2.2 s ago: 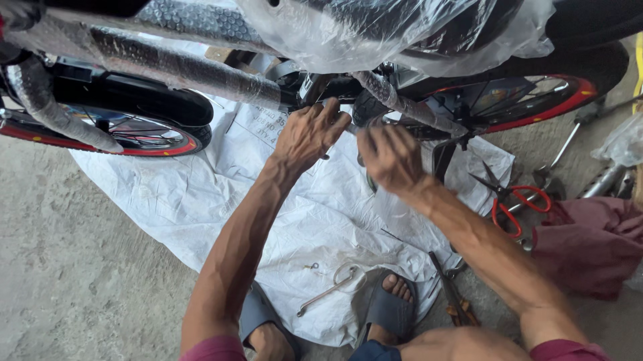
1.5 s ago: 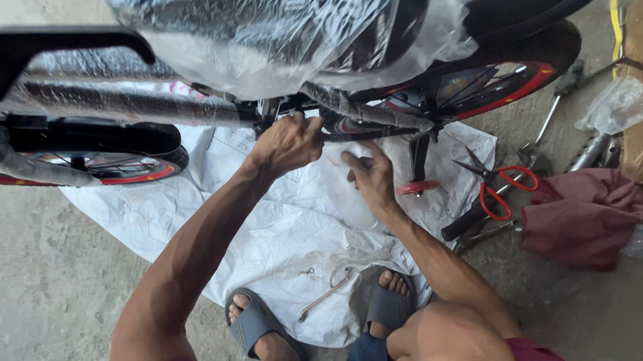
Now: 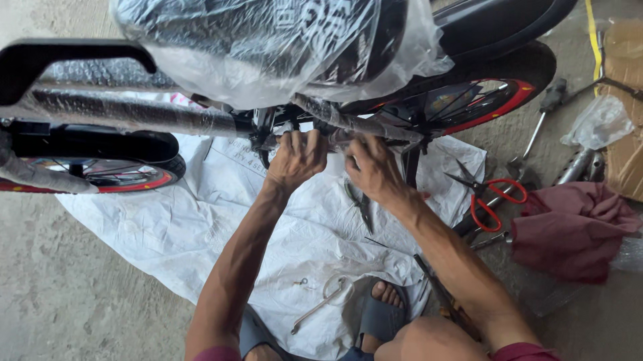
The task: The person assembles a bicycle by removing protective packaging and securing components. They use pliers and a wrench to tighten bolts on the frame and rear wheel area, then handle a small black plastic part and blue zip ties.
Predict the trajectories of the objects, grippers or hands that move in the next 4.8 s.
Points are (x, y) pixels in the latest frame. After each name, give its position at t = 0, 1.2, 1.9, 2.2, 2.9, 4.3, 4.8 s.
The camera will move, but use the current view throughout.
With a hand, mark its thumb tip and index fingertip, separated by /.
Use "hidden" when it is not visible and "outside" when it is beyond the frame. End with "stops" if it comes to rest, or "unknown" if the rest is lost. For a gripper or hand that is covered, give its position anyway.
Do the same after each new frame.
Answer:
red-handled scissors: (483, 194) (483, 194) (483, 194) (483, 194) (483, 194) (412, 172) (406, 183)
piece of clear bubble wrap: (347, 140) (364, 152) (370, 149) (397, 182) (371, 180) (377, 172) (377, 172)
left hand: (314, 145)/(308, 144) (338, 152)/(344, 157) (342, 159)/(341, 159) (345, 161)/(339, 159) (335, 169)/(327, 171) (387, 197)/(359, 190) (388, 199)/(367, 171)
right hand: (349, 156)/(352, 149) (368, 177)/(365, 165) (381, 188)/(372, 171) (396, 235)/(381, 223) (386, 206)/(391, 186) (416, 205)/(433, 142) (403, 214)/(427, 170)

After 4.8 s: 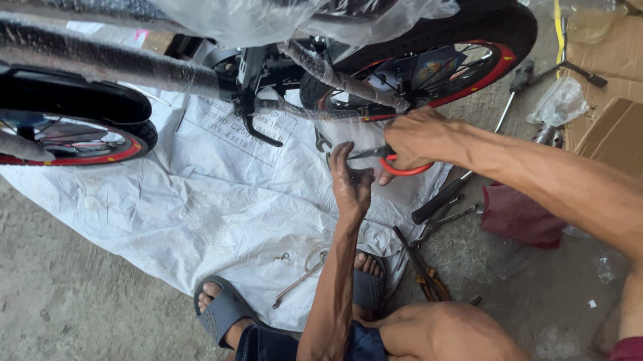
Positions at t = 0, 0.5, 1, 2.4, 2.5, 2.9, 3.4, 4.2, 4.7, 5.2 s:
red-handled scissors: (390, 154) (440, 167) (383, 166) (438, 157) stops
piece of clear bubble wrap: (360, 145) (365, 151) (357, 145) (356, 118) (360, 116) (353, 115) (354, 114) (357, 112) stops
left hand: (370, 173)/(351, 144) (372, 181)/(353, 145) (369, 183)/(351, 146) (328, 118)/(338, 107) (329, 120)/(336, 106) (323, 114)/(342, 108) (328, 104)/(344, 109) (346, 119)/(353, 108) (344, 121)/(352, 108) (347, 118)/(357, 106)
right hand: (386, 185)/(408, 143) (432, 191)/(458, 153) (377, 188)/(398, 158) (370, 128)/(372, 111) (379, 130)/(378, 115) (362, 122)/(370, 91) (366, 129)/(366, 122) (379, 137)/(370, 123) (377, 232)/(367, 220) (318, 265)/(316, 258)

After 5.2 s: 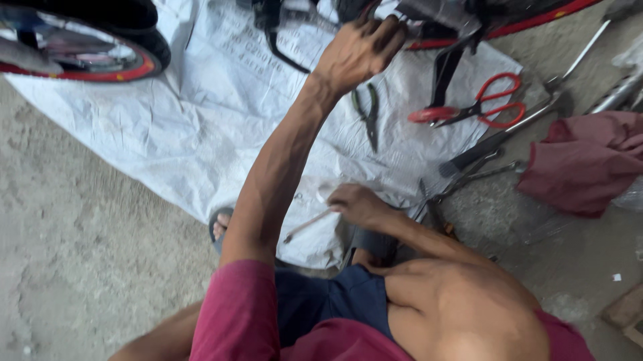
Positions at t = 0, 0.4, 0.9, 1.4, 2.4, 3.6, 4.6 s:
piece of clear bubble wrap: (404, 32) (392, 37) (386, 43) stops
thin roll of clear tape: (330, 195) (392, 96) (402, 56) (389, 59) (394, 86) (375, 89) (372, 88)
left hand: (387, 43)/(402, 26) (373, 53)/(393, 29) (373, 65)/(377, 60) (368, 71)/(384, 60) (376, 53)/(379, 46) (367, 60)/(373, 45) (369, 61)/(383, 39)
right hand: (333, 208)/(332, 201) (398, 110)/(397, 95) (412, 71)/(412, 52) (386, 71)/(392, 61) (407, 76)/(396, 78) (388, 56)/(381, 55) (386, 73)/(379, 68)

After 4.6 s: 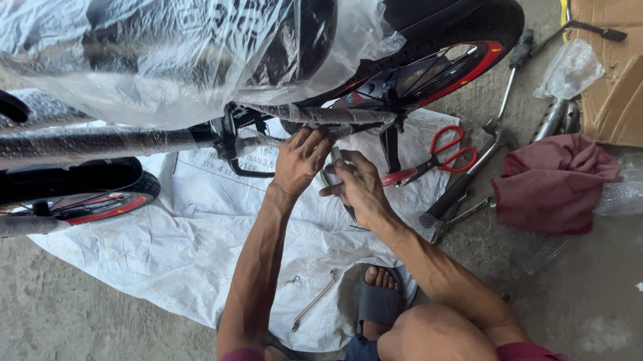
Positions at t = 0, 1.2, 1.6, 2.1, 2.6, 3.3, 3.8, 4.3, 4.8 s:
thin roll of clear tape: (334, 172) hidden hidden (348, 133) (344, 182) (336, 185) (331, 187) (279, 97) (272, 115)
left hand: (323, 154)/(330, 136) (320, 149)/(315, 117) (325, 138)/(325, 121) (329, 135)/(323, 121) (323, 160)/(318, 146) (328, 159)/(329, 136) (301, 157)/(301, 140) (265, 161)/(256, 137) (254, 148)/(244, 119)
right hand: (340, 159)/(335, 156) (337, 142)/(325, 140) (338, 143)/(339, 129) (356, 132)/(347, 134) (357, 173)/(346, 183) (333, 136)/(330, 134) (327, 192)/(330, 183) (262, 113)/(267, 108) (269, 130)/(269, 124)

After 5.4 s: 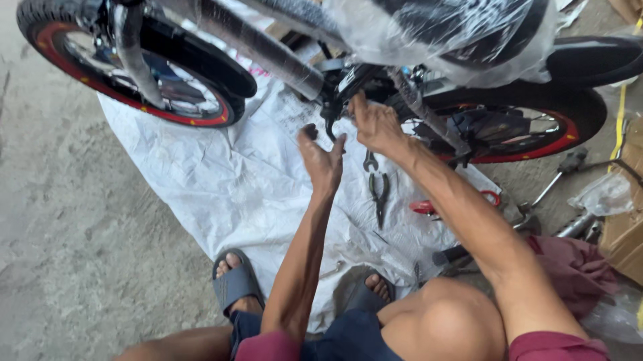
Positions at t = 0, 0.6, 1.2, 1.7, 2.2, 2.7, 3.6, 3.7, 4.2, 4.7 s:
thin roll of clear tape: (356, 104) hidden hidden hidden hidden hidden hidden hidden (376, 108) (374, 113)
black bicycle crank arm: (330, 130) (311, 134) stops
left hand: (342, 135)/(319, 121) (346, 134)/(349, 125) (350, 116)/(358, 116) (350, 116)/(356, 118) (354, 117)/(360, 114) (356, 118)/(361, 115) (355, 133)/(359, 120) (352, 134)/(359, 121) (353, 125)/(361, 121) (355, 124)/(363, 118)
right hand: (356, 116)/(353, 101) (352, 117)/(355, 94) (353, 101)/(352, 94) (353, 102)/(358, 83) (345, 99)/(346, 89) (352, 103)/(357, 85) (372, 120)/(354, 113) (370, 117)/(359, 110) (379, 110)/(376, 108) (374, 113)/(365, 112)

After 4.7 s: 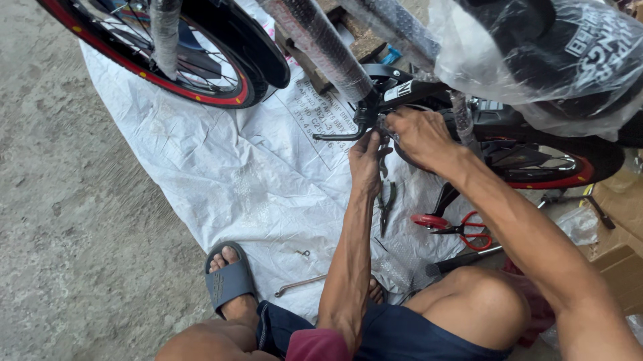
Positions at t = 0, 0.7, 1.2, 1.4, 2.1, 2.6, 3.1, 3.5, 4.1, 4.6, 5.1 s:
thin roll of clear tape: (402, 125) (404, 147) (393, 144) (394, 143) (397, 143) (418, 111) hidden hidden hidden (405, 124) (386, 152)
left hand: (377, 132)/(383, 126) (377, 144)/(373, 140) (381, 142)/(382, 138) (374, 143)/(377, 139) (381, 139)/(383, 138) (381, 135)/(383, 134) (382, 131)/(375, 127) (380, 127)/(379, 120) (384, 128)/(374, 122) (379, 135)/(365, 125) (379, 138)/(371, 132)
right hand: (402, 126)/(393, 123) (411, 143)/(405, 138) (405, 148)/(394, 134) (405, 146)/(395, 134) (392, 147)/(399, 136) (410, 134)/(409, 106) (394, 120)/(385, 112) (383, 126)/(379, 111) (399, 125)/(391, 113) (404, 138)/(395, 127) (382, 139)/(382, 129)

